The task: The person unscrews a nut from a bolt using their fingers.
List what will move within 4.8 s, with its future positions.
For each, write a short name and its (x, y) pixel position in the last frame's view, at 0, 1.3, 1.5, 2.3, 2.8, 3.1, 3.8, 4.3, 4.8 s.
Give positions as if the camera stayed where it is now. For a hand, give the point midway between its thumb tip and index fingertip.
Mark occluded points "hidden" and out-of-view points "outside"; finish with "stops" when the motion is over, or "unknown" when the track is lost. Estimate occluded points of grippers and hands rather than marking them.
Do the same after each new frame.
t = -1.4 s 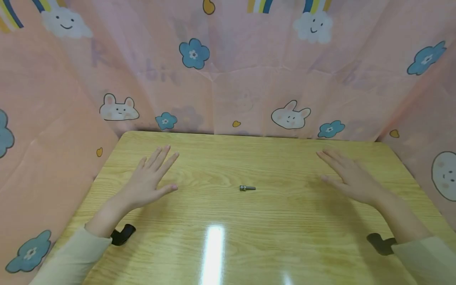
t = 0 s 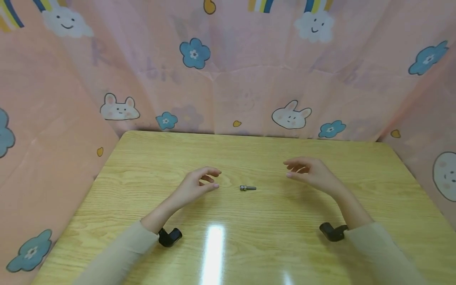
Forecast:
silver metal bolt: (248, 188) (248, 188) (248, 188) (246, 187) (246, 186) (247, 186) (248, 181) stops
left hand: (227, 178) (246, 182) (247, 184) (250, 188) (251, 186) (252, 186) (254, 181) stops
right hand: (290, 168) (254, 183) (252, 186) (251, 189) (251, 189) (252, 188) (253, 179) (255, 175) (255, 175)

